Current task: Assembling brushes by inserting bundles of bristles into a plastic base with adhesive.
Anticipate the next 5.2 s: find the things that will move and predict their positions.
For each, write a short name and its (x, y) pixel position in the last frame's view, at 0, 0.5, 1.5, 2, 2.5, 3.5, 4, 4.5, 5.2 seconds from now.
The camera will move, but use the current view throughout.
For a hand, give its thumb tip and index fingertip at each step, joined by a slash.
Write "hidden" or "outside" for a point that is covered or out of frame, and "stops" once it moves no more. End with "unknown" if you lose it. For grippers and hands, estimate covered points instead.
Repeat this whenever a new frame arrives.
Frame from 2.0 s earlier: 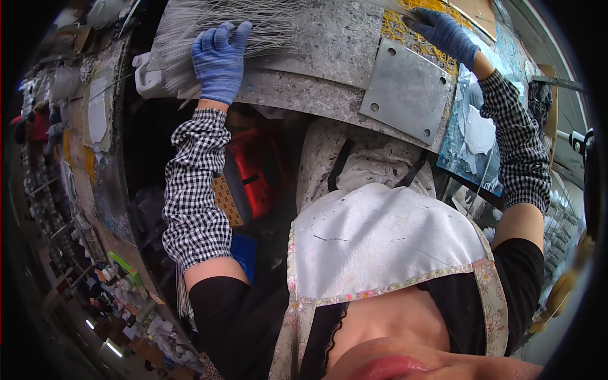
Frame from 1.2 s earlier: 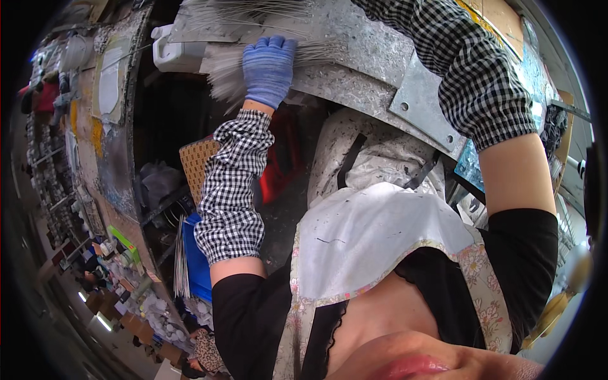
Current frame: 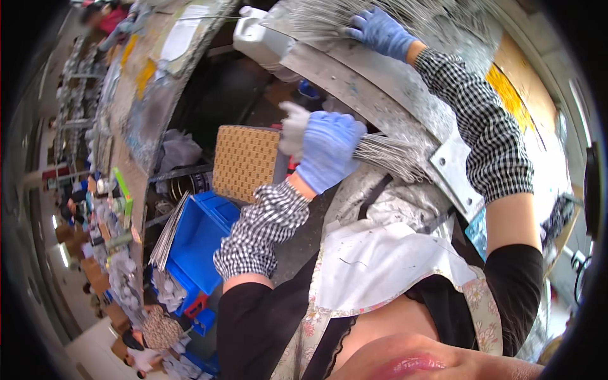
bundle of thin wire-handled brushes: (353, 144) (346, 157) (496, 127) (472, 128) (464, 117) (438, 139) (434, 147) (380, 42) (443, 156)
left hand: (364, 142)/(361, 134) (362, 170)/(362, 156) (481, 140)/(499, 126) (480, 141)/(491, 115) (451, 150)/(462, 122) (428, 180)/(442, 163) (413, 178)/(412, 173) (361, 79)/(358, 79) (420, 213)/(425, 196)
right hand: (362, 33)/(346, 29) (388, 62)/(384, 59) (500, 128)/(514, 106) (464, 123)/(481, 81) (433, 141)/(460, 121) (417, 177)/(449, 152) (416, 181)/(414, 173) (497, 232)/(497, 223) (413, 197)/(437, 174)

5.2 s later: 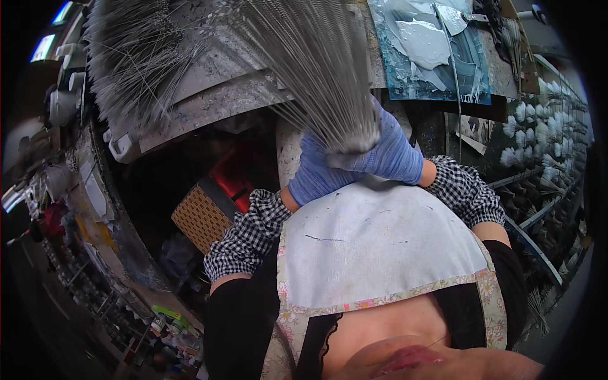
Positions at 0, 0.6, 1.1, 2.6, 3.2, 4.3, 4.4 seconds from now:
bundle of thin wire-handled brushes: (328, 81) (345, 112) (343, 121) (324, 19) (320, 15) (341, 76) (333, 75)
left hand: (363, 150)/(356, 127) (366, 174)/(357, 125) (372, 145)/(349, 45) outside (341, 53)/(325, 14) (349, 121)/(349, 117) (343, 116)/(350, 117)
right hand: (330, 153)/(335, 106) (344, 152)/(336, 124) (355, 177)/(334, 141) (232, 50)/outside (311, 64)/(312, 25) (346, 142)/(335, 122) (341, 141)/(329, 129)

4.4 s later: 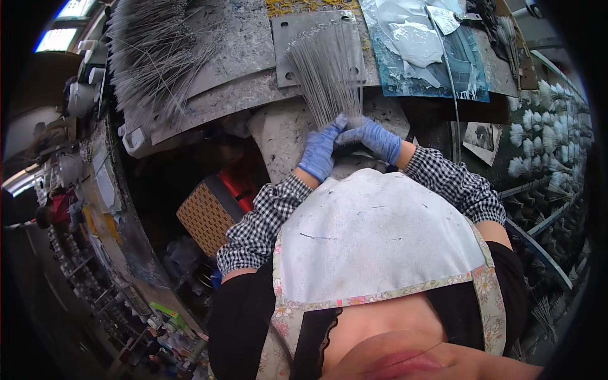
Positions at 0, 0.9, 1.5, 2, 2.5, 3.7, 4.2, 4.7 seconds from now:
bundle of thin wire-handled brushes: (331, 78) (326, 113) (324, 15) (314, 18) (328, 27) hidden hidden (473, 32)
left hand: (341, 115)/(348, 119) (335, 88)/(311, 59) (344, 1)/outside outside outside unknown
right hand: (338, 140)/(328, 130) (344, 170)/(338, 132) (301, 61)/(316, 30) (293, 39)/(303, 30) (301, 43)/(305, 24) (413, 21)/(422, 15) (411, 24)/(418, 17) (412, 42)/(422, 25)

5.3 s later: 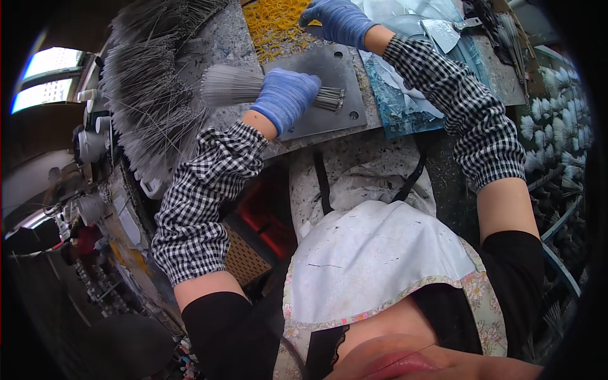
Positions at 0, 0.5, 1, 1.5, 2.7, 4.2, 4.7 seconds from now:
bundle of thin wire-handled brushes: (271, 90) (248, 56) (272, 69) (347, 48) (311, 72) (297, 97) (322, 101)
yellow rubber band: hidden hidden (304, 31) (370, 9) (228, 44) (242, 62) (265, 45)
left hand: (304, 102)/(306, 89) (283, 42)/(276, 34) (298, 39)/(293, 35) (355, 79)/(347, 58) (281, 60)/(313, 39) (310, 92)/(299, 74) (335, 108)/(322, 72)
right hand: (313, 30)/(312, 25) (299, 16)/(303, 13) (325, 33)/(296, 32) outside/(334, 4) (493, 71)/(505, 69) (389, 89)/(380, 76) (417, 63)/(416, 55)

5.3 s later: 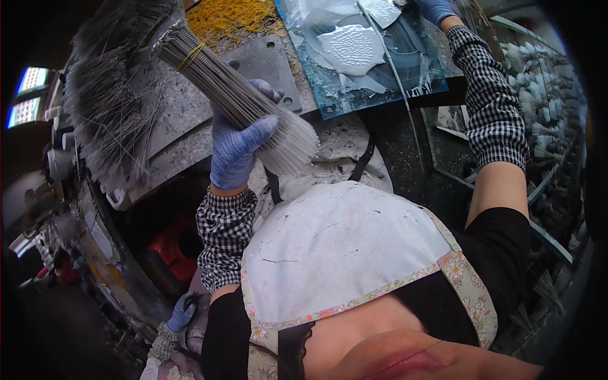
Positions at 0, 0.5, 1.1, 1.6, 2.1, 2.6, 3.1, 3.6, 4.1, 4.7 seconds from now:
bundle of thin wire-handled brushes: (237, 100) (241, 110) (235, 92) (244, 88) (233, 85) (268, 94) (274, 90) (284, 81) (310, 74) (322, 63)
metal putty knife: (384, 10) (307, 21) (202, 64) (98, 130) (66, 218) hidden hidden hidden hidden hidden
yellow rubber band: (191, 57) (191, 64) (180, 62) (197, 71) (183, 56) hidden hidden hidden hidden hidden
left hand: (277, 122)/(244, 67) (278, 130)/(241, 75) (248, 92)/(239, 69) (159, 177)/(178, 143) (250, 82)/(234, 55) (272, 94)/(265, 58) (293, 89)/(281, 52) (299, 76)/(292, 33) (323, 34)/(315, 8) outside
right hand: (420, 2)/(417, 1) outside (199, 40)/(205, 52) (163, 218)/(158, 195) (268, 75)/(273, 56) (304, 109)/(297, 91) (307, 94)/(302, 86) (313, 88)/(307, 76) (335, 69)/(330, 57) (348, 59)/(345, 53)

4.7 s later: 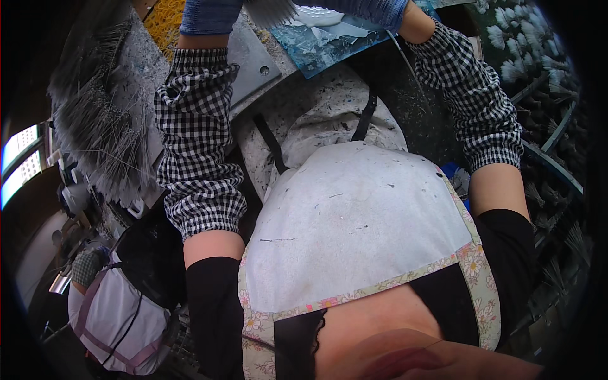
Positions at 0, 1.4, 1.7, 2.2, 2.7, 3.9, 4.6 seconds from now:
bundle of thin wire-handled brushes: (269, 9) hidden hidden hidden (220, 15) (183, 155) (173, 155)
left hand: outside outside outside outside (163, 45)/(208, 8) (175, 183)/(180, 158) (171, 166)/(160, 146)
right hand: outside outside outside outside (403, 9)/outside (293, 117)/(283, 107) (234, 146)/(226, 147)

